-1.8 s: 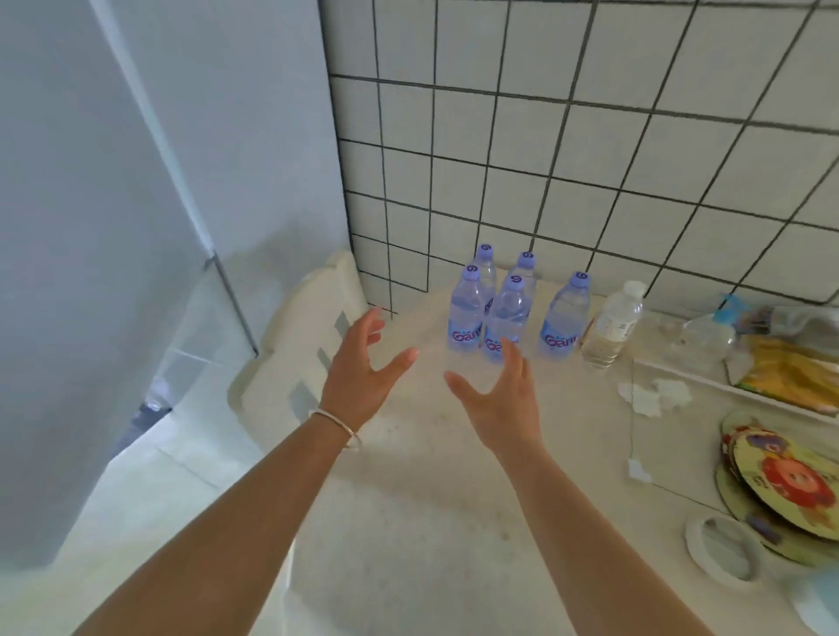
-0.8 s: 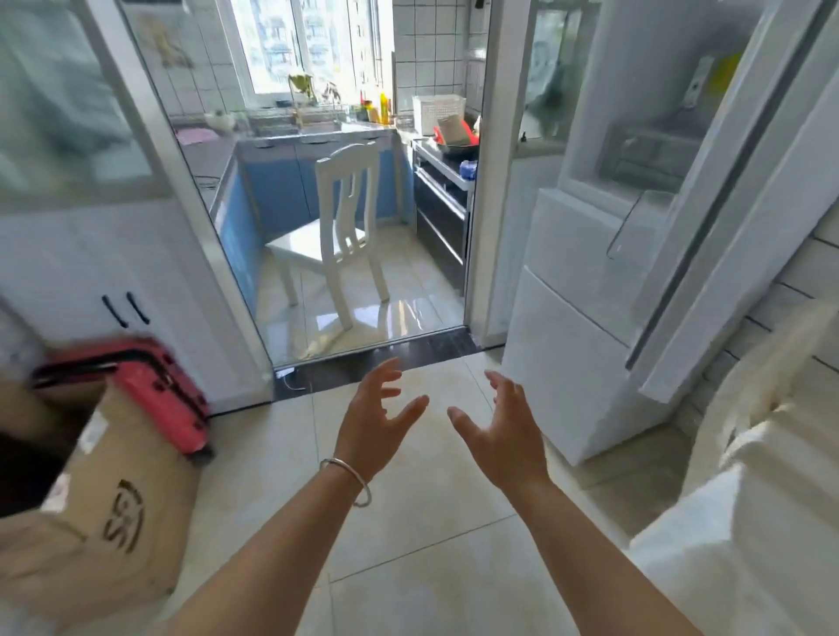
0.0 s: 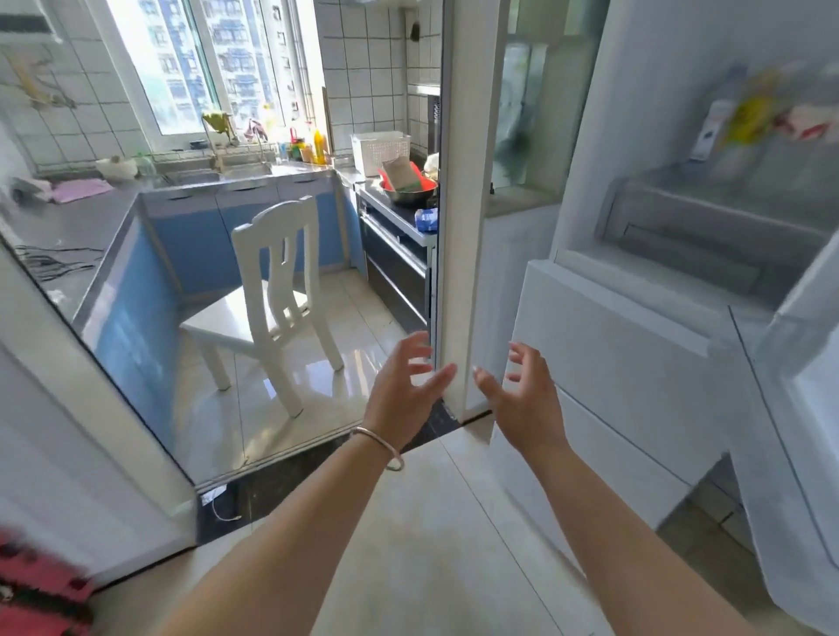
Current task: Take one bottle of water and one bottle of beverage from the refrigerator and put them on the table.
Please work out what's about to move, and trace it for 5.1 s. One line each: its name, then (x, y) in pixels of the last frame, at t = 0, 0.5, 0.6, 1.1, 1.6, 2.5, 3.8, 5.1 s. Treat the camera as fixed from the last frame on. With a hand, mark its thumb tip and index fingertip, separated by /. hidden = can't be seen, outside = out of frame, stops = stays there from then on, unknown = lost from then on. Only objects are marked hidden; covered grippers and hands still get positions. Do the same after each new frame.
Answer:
blue-capped water bottle with white label: (714, 121) (714, 121) (714, 121) (714, 121) (718, 114) (718, 93) (563, 400) hidden
yellow-labelled beverage bottle: (747, 125) (747, 125) (747, 125) (747, 125) (749, 119) (754, 99) (565, 484) hidden
left hand: (455, 362)/(430, 330) (555, 253)/(547, 237) (577, 236)/(572, 220) (667, 176)/(665, 164) (718, 133)/(705, 115) (727, 112)/(712, 111) (523, 405)/(585, 430) unknown
right hand: (476, 363)/(509, 338) (570, 245)/(599, 240) (592, 228)/(623, 224) (669, 177)/(702, 177) (723, 132)/(771, 118) (721, 112)/(754, 100) (564, 441)/(592, 489) unknown

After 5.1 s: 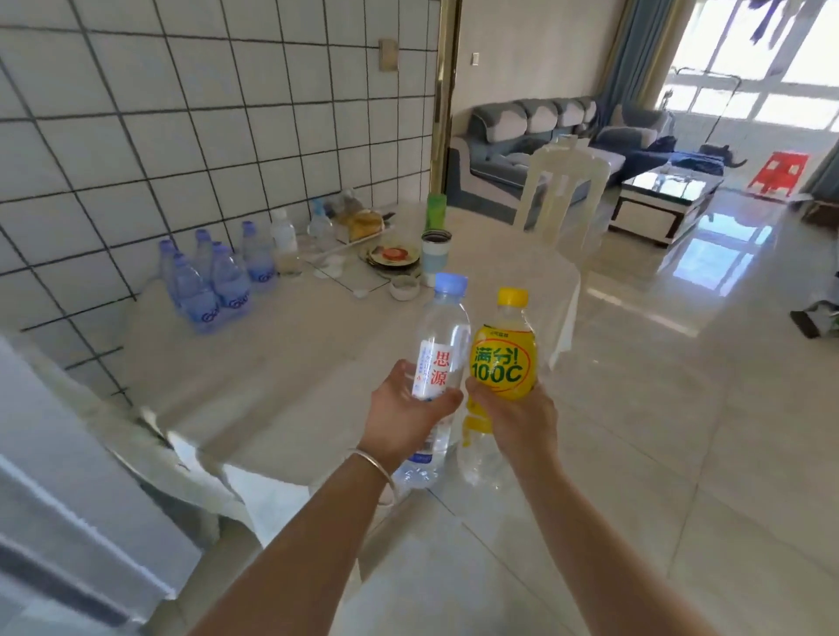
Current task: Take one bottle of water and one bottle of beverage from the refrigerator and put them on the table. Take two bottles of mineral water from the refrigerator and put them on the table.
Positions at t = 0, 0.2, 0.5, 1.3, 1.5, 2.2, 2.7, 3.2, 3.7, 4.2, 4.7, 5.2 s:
blue-capped water bottle with white label: (435, 376) (408, 323) (369, 286) (282, 259) (275, 257) (269, 268) (275, 265) (275, 265) hidden hidden hidden hidden
yellow-labelled beverage bottle: (499, 380) (459, 321) (413, 281) (313, 246) (301, 245) (299, 259) (298, 252) (298, 252) hidden hidden hidden hidden
left hand: (463, 391)/(435, 376) (435, 330)/(408, 329) (393, 286)/(368, 298) (301, 271)/(282, 268) (294, 266)/(272, 260) (291, 271)/(264, 269) (286, 267)/(260, 261) (293, 258)/(254, 241) (449, 509)/outside unknown
right hand: (466, 379)/(488, 369) (436, 325)/(450, 322) (395, 294)/(406, 290) (301, 260)/(314, 249) (291, 258)/(303, 246) (291, 272)/(300, 263) (301, 257)/(303, 238) (314, 248)/(280, 214) (446, 456)/(345, 414) unknown

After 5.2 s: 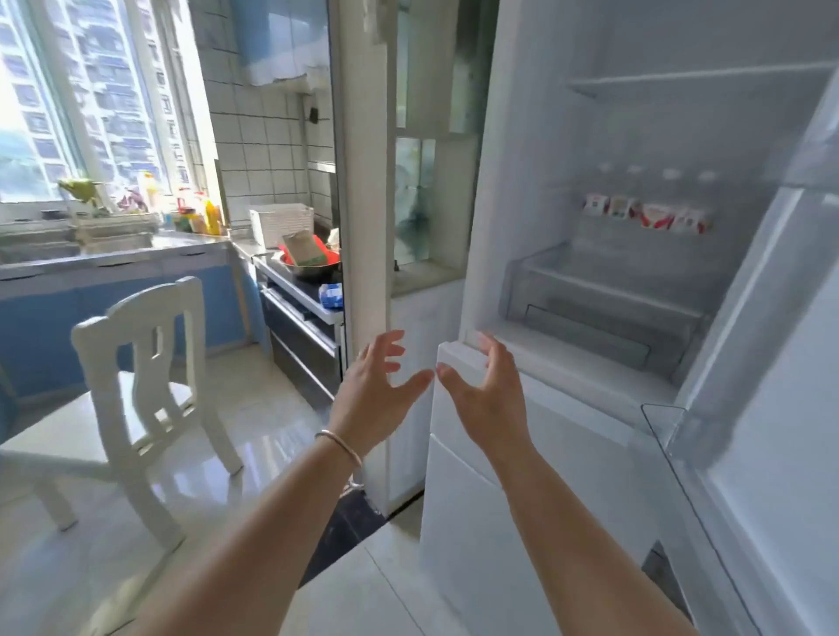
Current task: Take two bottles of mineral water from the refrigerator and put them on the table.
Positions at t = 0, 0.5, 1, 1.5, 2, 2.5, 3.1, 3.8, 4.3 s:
white-capped water bottle with red label: (654, 223) (654, 223) (654, 223) (654, 223) (657, 224) (639, 213) (553, 249) hidden hidden
white-capped water bottle with red label: (690, 227) (690, 227) (690, 227) (690, 227) (691, 227) (677, 218) (586, 252) hidden hidden
left hand: (433, 368)/(406, 329) (531, 282)/(523, 261) (622, 219)/(616, 207) (657, 222)/(643, 211) (674, 225)/(658, 228) (654, 215)/(640, 209) (556, 245)/(576, 247) unknown
right hand: (440, 359)/(479, 327) (541, 273)/(579, 261) (634, 214)/(669, 208) (683, 217)/(728, 214) (675, 225)/(698, 226) (666, 213)/(682, 210) (578, 239)/(608, 247) unknown

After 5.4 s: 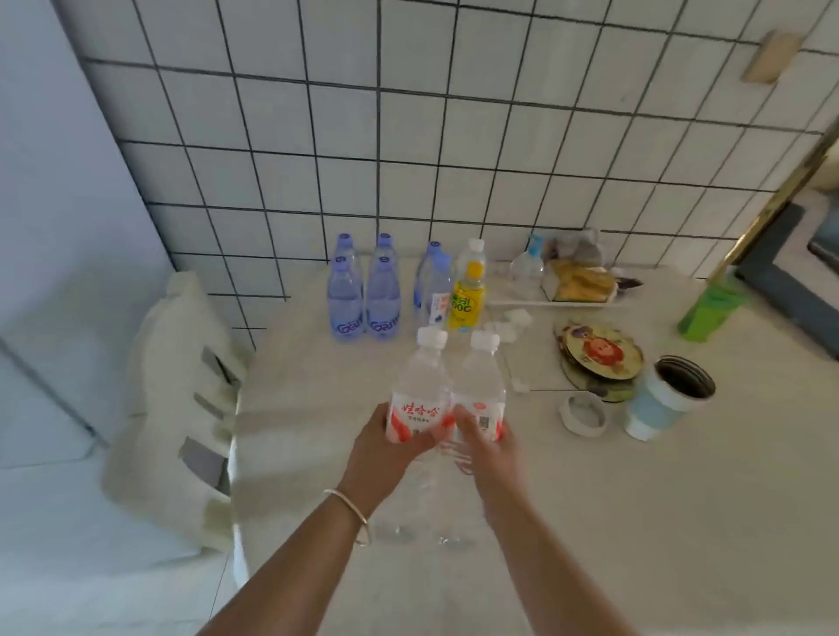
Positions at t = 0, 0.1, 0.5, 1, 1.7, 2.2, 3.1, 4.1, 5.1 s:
white-capped water bottle with red label: (417, 426) (395, 407) (355, 322) (342, 320) (339, 318) (339, 318) hidden hidden hidden
white-capped water bottle with red label: (475, 426) (447, 405) (397, 318) (384, 313) (382, 320) (382, 320) hidden hidden hidden
left hand: (449, 426)/(424, 409) (432, 406)/(403, 400) (375, 345)/(353, 328) (352, 344)/(341, 315) (339, 337)/(307, 305) (304, 452)/(246, 424) unknown
right hand: (451, 410)/(453, 415) (427, 392)/(427, 400) (373, 331)/(391, 326) (366, 329)/(385, 310) (393, 338)/(423, 314) (344, 422)/(353, 365) unknown

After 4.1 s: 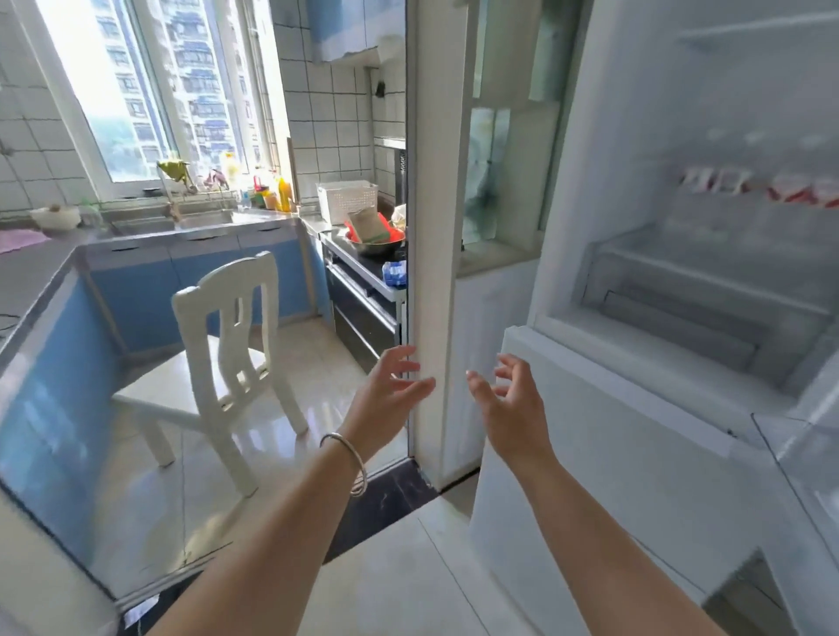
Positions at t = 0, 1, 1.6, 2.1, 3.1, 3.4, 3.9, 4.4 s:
white-capped water bottle with red label: (697, 182) (697, 182) (697, 182) (703, 178) (632, 195) (609, 299) outside hidden
white-capped water bottle with red label: (733, 185) (733, 185) (733, 185) (738, 180) (675, 209) (665, 352) hidden hidden
left hand: (434, 378)/(420, 348) (689, 215)/(689, 202) (722, 157)/(704, 144) (724, 168)/(711, 164) (661, 169)/(668, 172) (636, 272)/(674, 279) unknown
right hand: (472, 365)/(498, 349) (702, 216)/(731, 212) (732, 157)/(773, 139) (728, 163)/(766, 159) (673, 178)/(707, 180) (692, 294)/(717, 311) unknown

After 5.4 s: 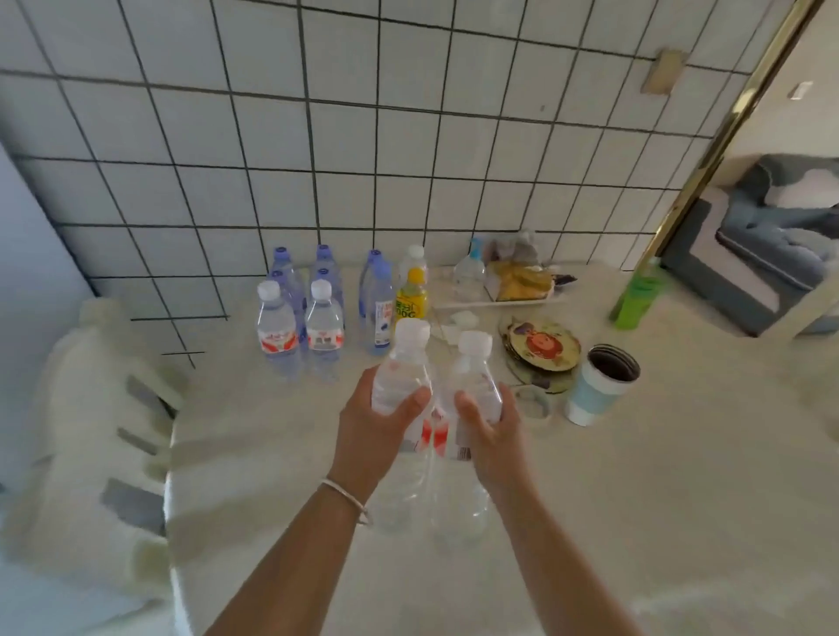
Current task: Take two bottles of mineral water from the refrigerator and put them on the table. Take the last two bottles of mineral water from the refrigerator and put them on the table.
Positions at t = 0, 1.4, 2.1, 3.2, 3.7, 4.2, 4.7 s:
white-capped water bottle with red label: (401, 420) (377, 309) (376, 323) (468, 418) hidden hidden hidden
white-capped water bottle with red label: (465, 430) (418, 321) (420, 325) (511, 426) hidden hidden hidden
left hand: (429, 386)/(406, 368) (394, 312)/(365, 310) (392, 337)/(366, 319) outside unknown
right hand: (449, 393)/(463, 378) (400, 335)/(422, 310) (404, 342)/(431, 313) outside unknown

